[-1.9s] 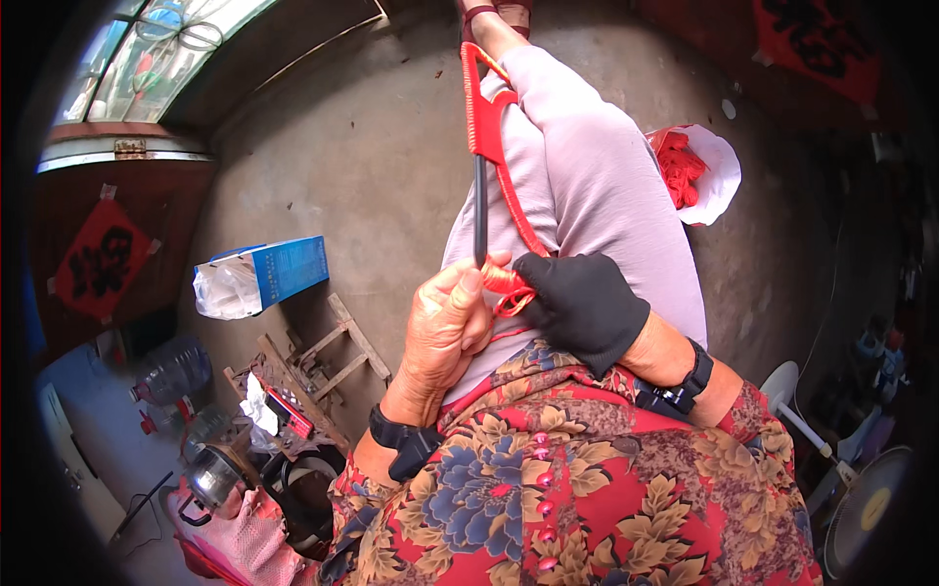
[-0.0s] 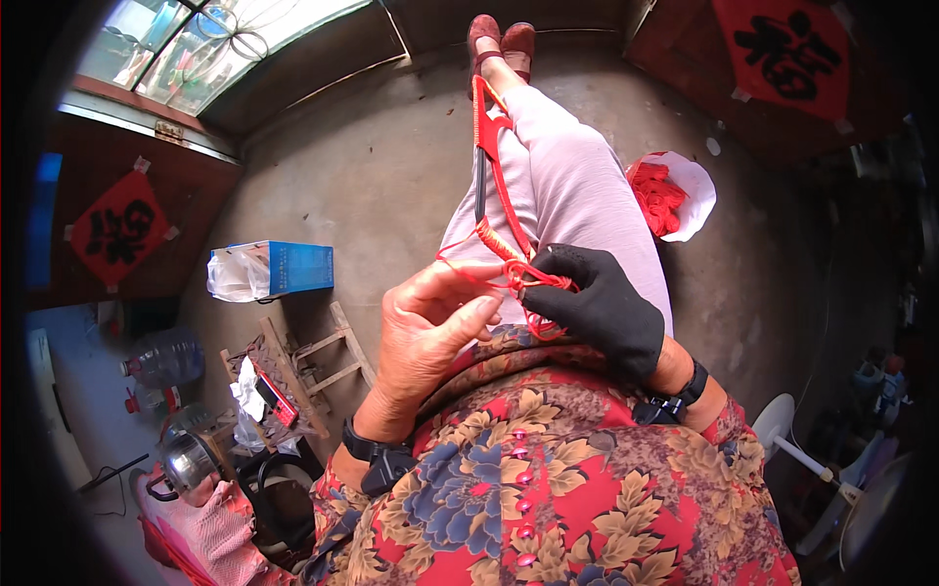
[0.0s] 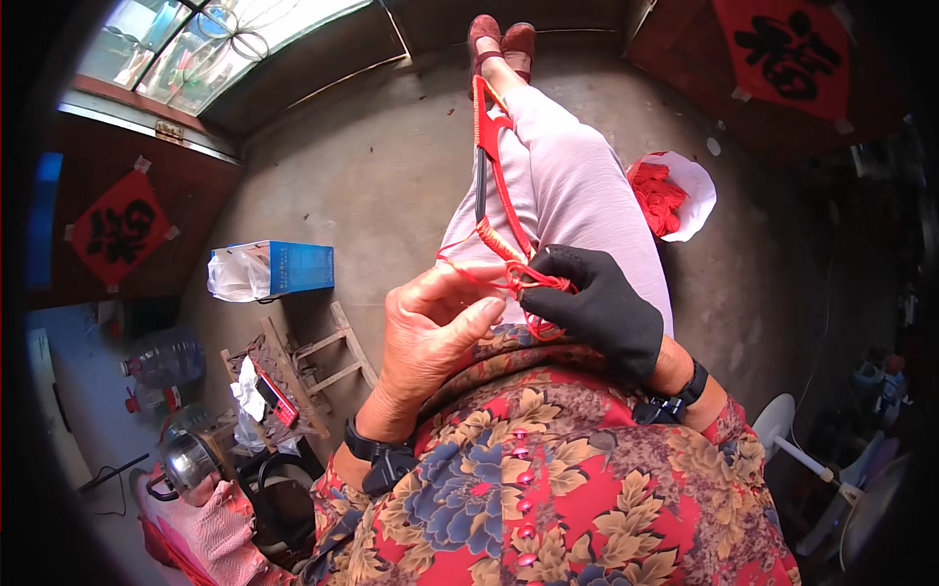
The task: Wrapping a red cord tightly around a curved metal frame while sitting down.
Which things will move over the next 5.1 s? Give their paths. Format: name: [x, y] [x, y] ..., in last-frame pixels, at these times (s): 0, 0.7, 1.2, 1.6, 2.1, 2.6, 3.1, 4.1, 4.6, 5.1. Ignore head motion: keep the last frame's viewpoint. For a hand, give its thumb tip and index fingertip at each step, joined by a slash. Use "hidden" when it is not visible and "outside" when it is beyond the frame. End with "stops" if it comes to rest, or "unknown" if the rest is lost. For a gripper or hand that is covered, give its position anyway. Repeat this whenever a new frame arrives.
red cord: [531, 280] [532, 272] [598, 201] [596, 81] [566, 103] [444, 213] [138, 297] [464, 217] [430, 215] [519, 212]
curved metal hanger frame partly wrapped in red: [496, 183] [491, 186] [482, 169] [482, 169] [482, 169] [482, 169] [482, 169] [492, 175] stops
left hand: [493, 296]/[493, 270] [465, 291]/[467, 283] [333, 297]/[347, 282] [406, 251]/[446, 232] [413, 199]/[424, 174] [448, 214]/[456, 207] [84, 330]/[83, 333] [498, 246]/[484, 232] [425, 206]/[459, 213] [439, 212]/[470, 204]
right hand: [525, 297]/[520, 285] [541, 287]/[531, 279] [615, 221]/[610, 181] [650, 109]/[639, 86] [620, 163]/[617, 130] [522, 221]/[519, 189] [431, 235]/[430, 226] [522, 224]/[517, 237] [548, 196]/[541, 178] [534, 204]/[533, 194]

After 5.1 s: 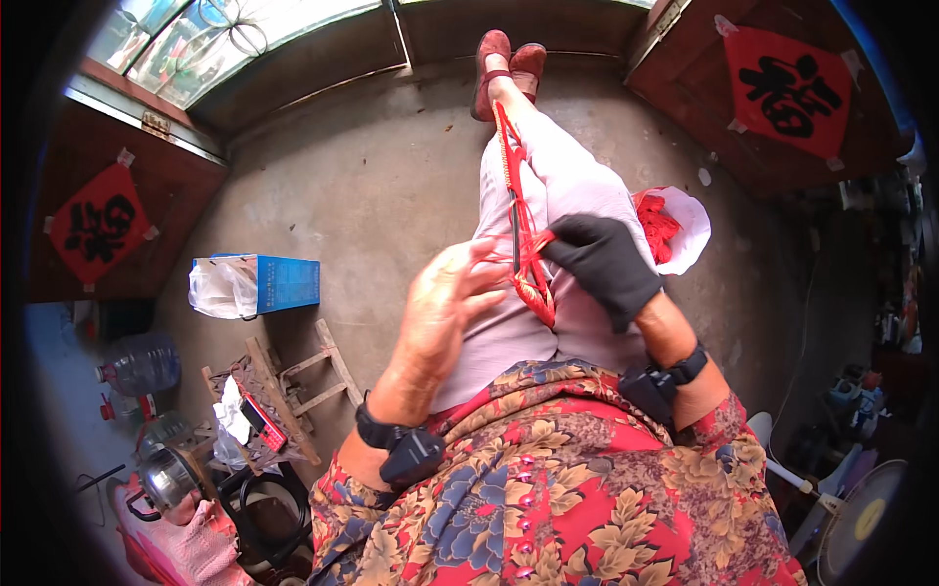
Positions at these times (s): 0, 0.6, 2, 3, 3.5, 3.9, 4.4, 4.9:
red cord: [534, 249] [618, 306] [456, 257] [492, 278] [501, 226] [627, 198] [526, 284] [522, 287]
left hand: [459, 249]/[486, 240] [426, 258]/[477, 261] [435, 243]/[449, 249] [516, 290]/[505, 271] [500, 246]/[522, 234] [454, 247]/[529, 295] [410, 267]/[454, 269] [444, 327]/[463, 349]
right hand: [550, 243]/[548, 232] [583, 288]/[576, 291] [555, 250]/[561, 198] [580, 245]/[567, 240] [515, 261]/[510, 246] [638, 189]/[612, 177] [526, 310]/[532, 274] [529, 312]/[533, 285]

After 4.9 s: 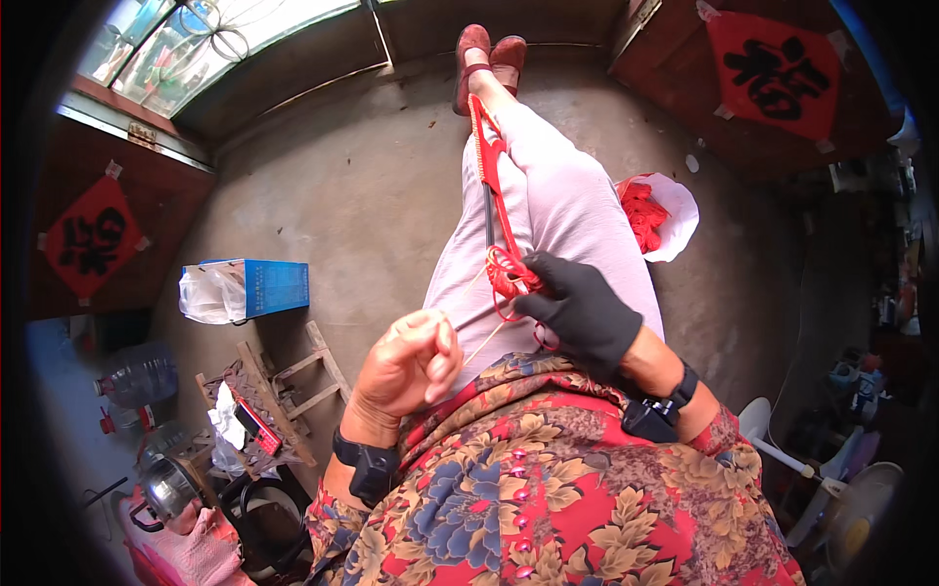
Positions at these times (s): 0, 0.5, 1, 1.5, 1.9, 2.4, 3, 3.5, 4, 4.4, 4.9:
red cord: [508, 278] [498, 262] [409, 246] [222, 322] [479, 266] [475, 259] [694, 229] [520, 299] [562, 222] [503, 250] [232, 349]
left hand: [428, 321]/[448, 343] [490, 252]/[498, 240] [362, 243]/[381, 239] [160, 315]/[160, 312] [517, 282]/[490, 255] [451, 241]/[477, 234] [454, 251]/[531, 285] [400, 310]/[427, 310] [436, 251]/[458, 224] [487, 257]/[494, 248] [164, 322]/[184, 335]
right hand: [516, 304]/[520, 277] [501, 269]/[501, 261] [570, 238]/[568, 206] [452, 248]/[450, 256] [544, 279]/[532, 308] [527, 262]/[522, 244] [714, 187]/[644, 181] [519, 271]/[506, 279] [567, 224]/[563, 215] [525, 247]/[519, 224] [462, 277]/[455, 258]

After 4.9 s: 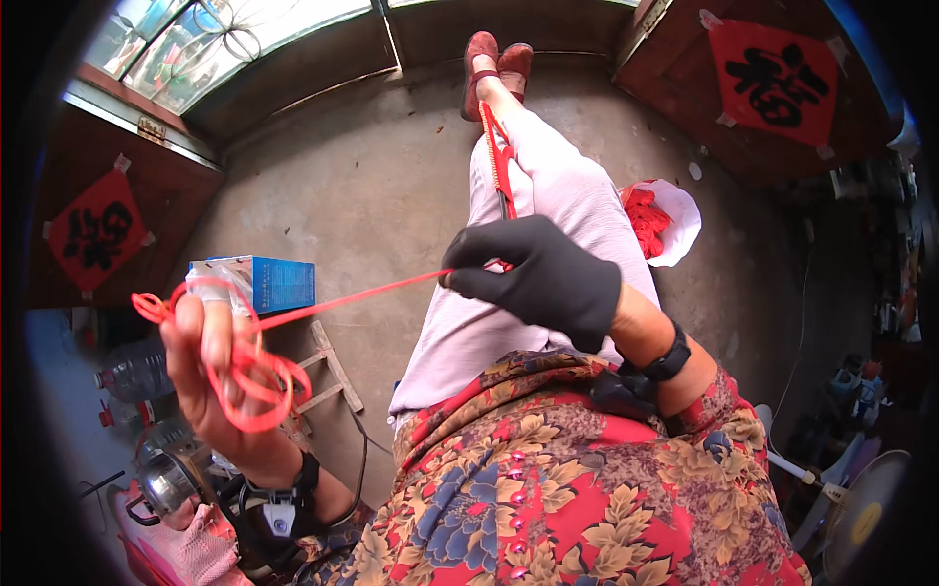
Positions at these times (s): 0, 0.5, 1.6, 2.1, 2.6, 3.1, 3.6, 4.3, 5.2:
red cord: [242, 337] [486, 259] [716, 271] [507, 281] [549, 258] [505, 302] [565, 233] [476, 253] [491, 263]
left hand: [175, 309]/[194, 322] [513, 279]/[496, 254] [446, 231]/[519, 229] [449, 312]/[457, 319] [444, 243]/[474, 252] [479, 270]/[497, 279] [428, 271]/[471, 263] [460, 244]/[469, 244] [504, 288]/[491, 255]
right hand: [467, 273]/[460, 254] [552, 266]/[542, 254] [762, 240]/[711, 234] [500, 299]/[505, 281] [532, 290]/[535, 261] [512, 306]/[512, 299] [566, 245]/[557, 211] [536, 237]/[540, 206] [533, 244]/[533, 253]

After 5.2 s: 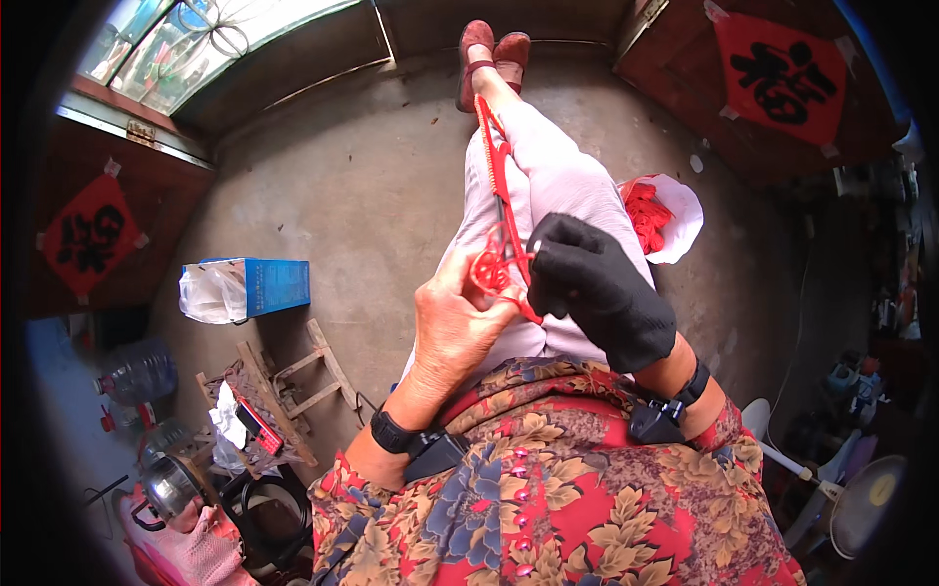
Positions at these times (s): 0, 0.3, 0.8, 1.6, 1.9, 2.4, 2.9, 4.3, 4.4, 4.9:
red cord: [491, 270] [460, 247] [485, 252] [582, 258] [507, 298] [497, 299] [510, 297] [230, 309] [348, 244] [469, 270]
left hand: [505, 293]/[491, 259] [429, 263]/[437, 257] [489, 269]/[491, 267] [393, 244]/[427, 240] [345, 292]/[375, 286] [350, 330]/[364, 319] [367, 417]/[380, 426] [176, 306]/[189, 289] [332, 260]/[341, 232] [489, 293]/[477, 252]
right hand: [537, 254]/[537, 263] [575, 218]/[559, 207] [511, 262]/[508, 247] [598, 262]/[574, 247] [531, 316]/[531, 287] [506, 317]/[512, 274] [508, 317]/[514, 290] [503, 231]/[486, 240] [551, 227]/[530, 241] [583, 223]/[576, 198]

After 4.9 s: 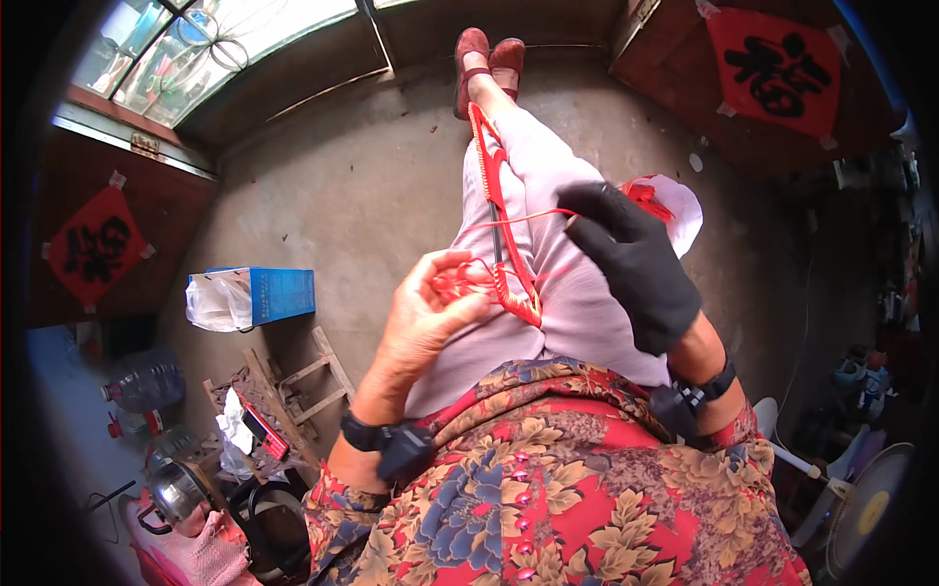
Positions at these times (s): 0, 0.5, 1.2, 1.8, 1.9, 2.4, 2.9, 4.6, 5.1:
red cord: [462, 274] [494, 246] [601, 269] [504, 299] [522, 290] [548, 228] [498, 262] [491, 259] [500, 260]
left hand: [483, 296]/[472, 256] [473, 238]/[508, 232] [383, 256]/[437, 249] [430, 292]/[440, 303] [439, 310]/[448, 325] [414, 247]/[439, 235] outside unknown
right hand: [572, 224]/[566, 200] [503, 248]/[497, 229] [597, 266]/[576, 260] [495, 318]/[503, 296] [506, 301]/[507, 294] [581, 225]/[565, 203] [511, 298]/[509, 271] [504, 289]/[506, 272] [514, 273]/[518, 267]

